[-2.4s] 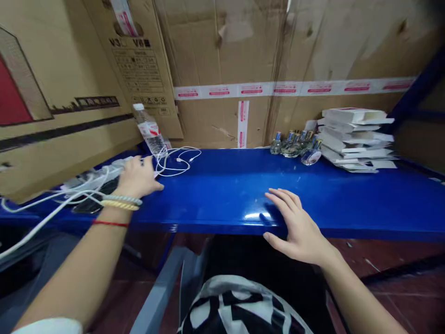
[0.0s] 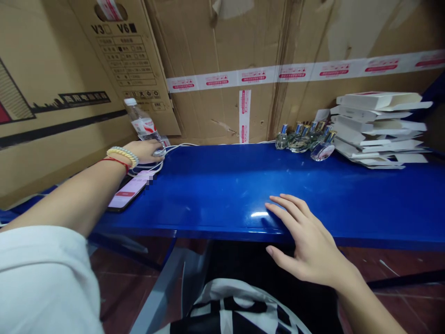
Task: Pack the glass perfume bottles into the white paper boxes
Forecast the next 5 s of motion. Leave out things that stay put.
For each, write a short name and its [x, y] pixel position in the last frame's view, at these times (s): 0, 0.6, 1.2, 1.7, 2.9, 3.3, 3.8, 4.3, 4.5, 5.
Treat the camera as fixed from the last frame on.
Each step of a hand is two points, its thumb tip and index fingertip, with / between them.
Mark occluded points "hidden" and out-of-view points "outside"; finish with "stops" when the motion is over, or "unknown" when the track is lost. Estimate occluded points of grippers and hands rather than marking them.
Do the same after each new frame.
white charging cable: [159, 156] [132, 156] stops
pink glass perfume bottle: [323, 150] [323, 150] [323, 150] [323, 150] [323, 150] [321, 150] [321, 149] [307, 149] [278, 156] [264, 157]
gold perfume cap: [331, 135] [331, 135] hidden hidden hidden hidden hidden hidden [282, 139] [267, 147]
left hand: [163, 157]/[161, 149] [206, 149]/[204, 143] [231, 153]/[229, 145] [238, 145]/[238, 140] [246, 162]/[236, 164] [237, 159]/[233, 163] [238, 162]/[233, 164] [242, 162]/[237, 165] [257, 167]/[253, 155] [277, 172]/[260, 153]
right hand: [269, 245]/[265, 207] [268, 244]/[264, 207] [291, 173]/[275, 160] [261, 185]/[251, 176] [274, 154]/[269, 150] [327, 133]/[321, 129] [325, 133]/[332, 132] [292, 160]/[296, 148] [277, 168]/[273, 149] [264, 161]/[262, 150]

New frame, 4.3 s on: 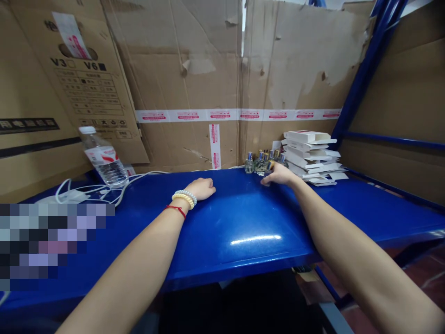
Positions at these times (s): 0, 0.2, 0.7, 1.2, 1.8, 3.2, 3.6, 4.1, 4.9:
pink glass perfume bottle: [270, 173] [247, 181] [235, 182] [238, 182] [235, 184] [241, 187] [242, 187] [243, 188] [245, 190]
gold perfume cap: hidden [247, 167] [235, 175] [239, 173] [274, 171] hidden hidden hidden hidden
left hand: [215, 189]/[211, 192] [230, 193]/[225, 182] [248, 196]/[231, 179] [245, 194]/[241, 185] [239, 193]/[236, 180] [241, 193]/[236, 186] [241, 193]/[237, 186] [241, 195]/[240, 185] [242, 195]/[241, 187]
right hand: [259, 184]/[261, 173] [248, 192]/[242, 175] [234, 187]/[232, 176] [231, 176]/[243, 181] [270, 176]/[274, 177] [236, 175]/[239, 176] [237, 175]/[238, 178] [238, 175]/[239, 180] [239, 176]/[240, 181]

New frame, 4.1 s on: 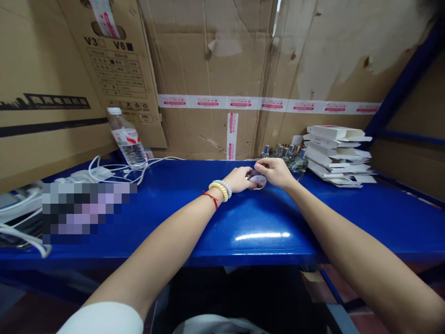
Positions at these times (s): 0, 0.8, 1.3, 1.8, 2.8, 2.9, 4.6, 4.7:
pink glass perfume bottle: [258, 181] [258, 182] [260, 183] [258, 180] [263, 179] [266, 175] hidden hidden
left hand: [256, 187]/[255, 177] [257, 187]/[256, 179] [257, 189]/[256, 179] [259, 188]/[257, 178] [268, 185]/[258, 179] [269, 184]/[261, 177] [270, 170]/[264, 161] unknown
right hand: [255, 166]/[255, 171] [256, 168]/[257, 173] [267, 152]/[268, 160] [283, 158]/[280, 159] [295, 175]/[295, 171] [292, 174]/[289, 170] [282, 159]/[289, 155] [265, 158]/[271, 153]

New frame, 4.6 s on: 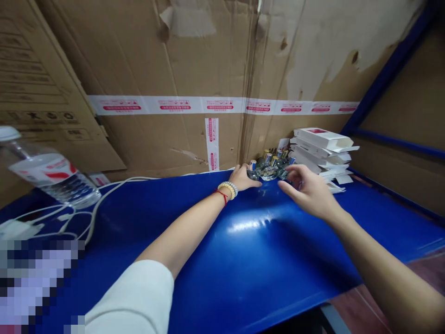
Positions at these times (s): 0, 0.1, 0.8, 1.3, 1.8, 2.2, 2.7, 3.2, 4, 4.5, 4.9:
pink glass perfume bottle: hidden hidden [313, 197] [313, 197] [313, 197] [313, 197] [313, 197] [313, 197] [297, 188] [296, 179] [296, 181]
pale green glass perfume bottle: [253, 173] [253, 182] [247, 207] stops
silver perfume cap: [254, 164] [256, 174] [287, 132] [269, 180] hidden hidden hidden hidden hidden hidden hidden
right hand: [279, 182]/[284, 173] [259, 180]/[263, 169] [268, 142]/[271, 146] [266, 181]/[268, 181] [309, 205]/[307, 198] [301, 214]/[298, 205] [280, 198]/[279, 192] [272, 190]/[272, 177] [288, 191]/[301, 176] [287, 183]/[308, 173] [287, 223]/[288, 221]

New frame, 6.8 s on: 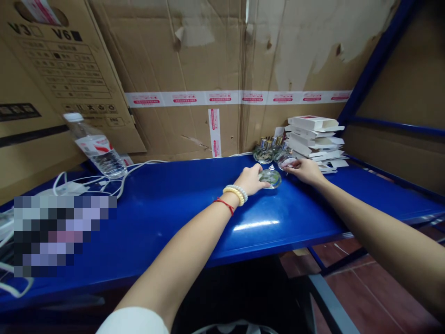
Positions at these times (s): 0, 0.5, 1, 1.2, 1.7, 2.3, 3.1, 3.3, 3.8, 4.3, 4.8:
pale green glass perfume bottle: [270, 178] [302, 170] stops
grey glass perfume bottle: [263, 155] [263, 155] [264, 153] [265, 153] [256, 166] [251, 172] [282, 181] [282, 180] [282, 182] stops
gold perfume cap: hidden hidden hidden hidden [257, 152] [277, 152] [316, 174] [318, 174] hidden hidden hidden
left hand: [271, 186]/[263, 175] [299, 178]/[291, 166] [267, 158]/[259, 151] [268, 158]/[260, 152] [259, 168]/[256, 163] [260, 175]/[254, 171] [284, 188]/[280, 178] [285, 188]/[281, 178] [289, 189]/[283, 181] stops

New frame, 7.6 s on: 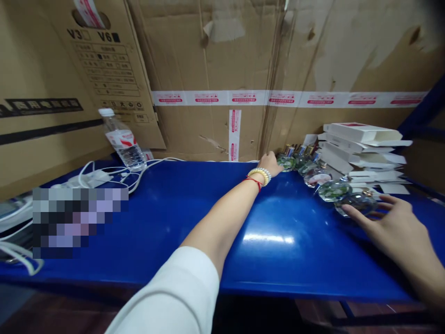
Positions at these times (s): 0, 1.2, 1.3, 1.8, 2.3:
grey glass perfume bottle: [357, 203] [350, 209] stops
green glass perfume bottle: [285, 162] [257, 195] stops
left hand: [283, 168]/[274, 158] [263, 195]/[259, 185] [262, 197]/[259, 184] [265, 201]/[260, 187] [262, 199]/[262, 188]
right hand: [342, 202]/[372, 196] [268, 177]/[276, 176] [254, 175]/[261, 178] [251, 184]/[259, 182] [258, 172]/[263, 177]

